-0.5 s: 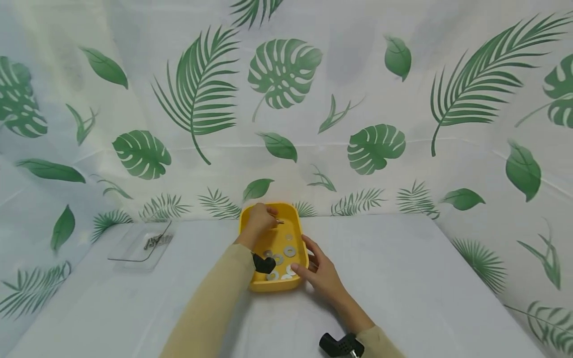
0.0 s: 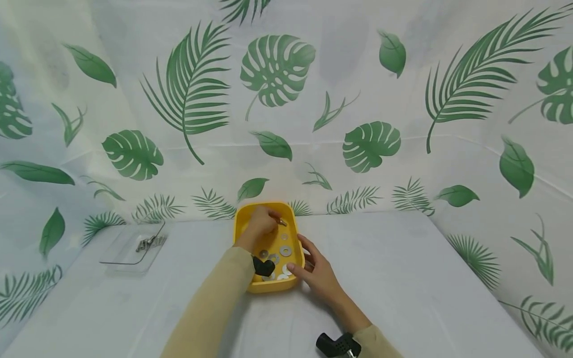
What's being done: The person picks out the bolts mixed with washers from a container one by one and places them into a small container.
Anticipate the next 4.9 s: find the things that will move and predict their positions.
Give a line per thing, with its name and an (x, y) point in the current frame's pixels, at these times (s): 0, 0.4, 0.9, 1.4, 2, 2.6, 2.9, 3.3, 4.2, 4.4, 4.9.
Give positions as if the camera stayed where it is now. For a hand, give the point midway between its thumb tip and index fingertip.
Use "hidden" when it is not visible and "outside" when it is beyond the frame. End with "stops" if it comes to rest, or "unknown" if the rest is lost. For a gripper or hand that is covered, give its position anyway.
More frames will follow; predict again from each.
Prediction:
small metal bolt: (283, 222) (285, 225) (288, 227) (285, 235) (286, 235) (283, 221) (277, 220) (260, 221) (229, 224) (219, 223) (189, 223)
left hand: (288, 221) (292, 222) (295, 222) (297, 224) (299, 221) (296, 216) (290, 216) (274, 220) (242, 219) (233, 219) (204, 220)

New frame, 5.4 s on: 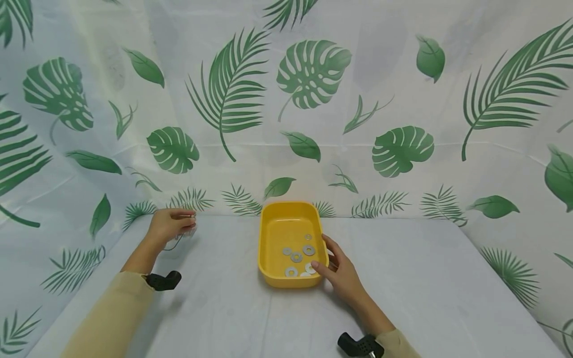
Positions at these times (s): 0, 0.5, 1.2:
left hand: (205, 216) (191, 225) (189, 236)

